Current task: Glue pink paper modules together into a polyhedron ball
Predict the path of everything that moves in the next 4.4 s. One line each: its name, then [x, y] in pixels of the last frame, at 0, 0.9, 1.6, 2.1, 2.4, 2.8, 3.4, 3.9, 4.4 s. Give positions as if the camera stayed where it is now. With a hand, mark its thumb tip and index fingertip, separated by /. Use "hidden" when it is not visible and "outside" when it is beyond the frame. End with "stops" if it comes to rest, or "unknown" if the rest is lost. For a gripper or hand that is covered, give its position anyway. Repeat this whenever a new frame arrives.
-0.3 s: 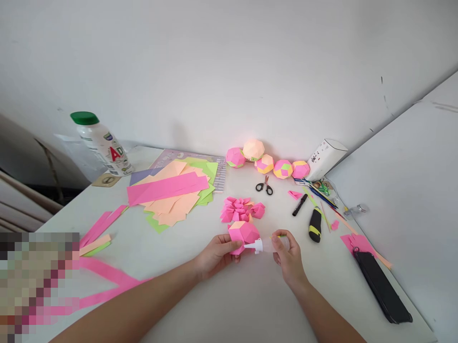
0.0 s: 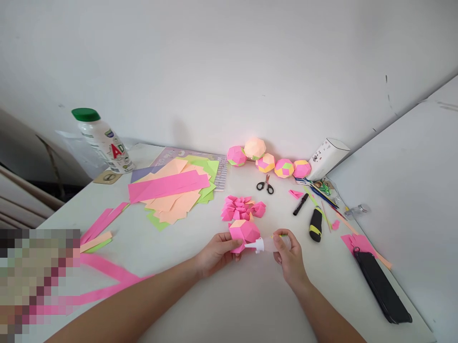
partly assembled pink paper polyhedron: [243, 233] [244, 234] [243, 234] [244, 234] [244, 234] [245, 235] [244, 239] [242, 236] [236, 228]
clear glue bottle with white nozzle: [269, 245] [268, 245] [269, 242] [269, 244] [267, 245] [265, 251] [282, 226] stops
left hand: [244, 240]/[245, 246] [244, 240]/[246, 245] [243, 239]/[244, 246] [243, 239]/[244, 246] [243, 239]/[242, 247] [243, 239]/[244, 246] [242, 239]/[240, 246] [242, 241]/[242, 245] [239, 235]/[240, 234]
right hand: [273, 235]/[275, 239] [270, 239]/[273, 240] [273, 235]/[276, 237] [273, 237]/[274, 238] [271, 239]/[273, 240] [268, 242]/[270, 243] [280, 225]/[285, 215] [279, 228]/[289, 213] [258, 231]/[256, 223]

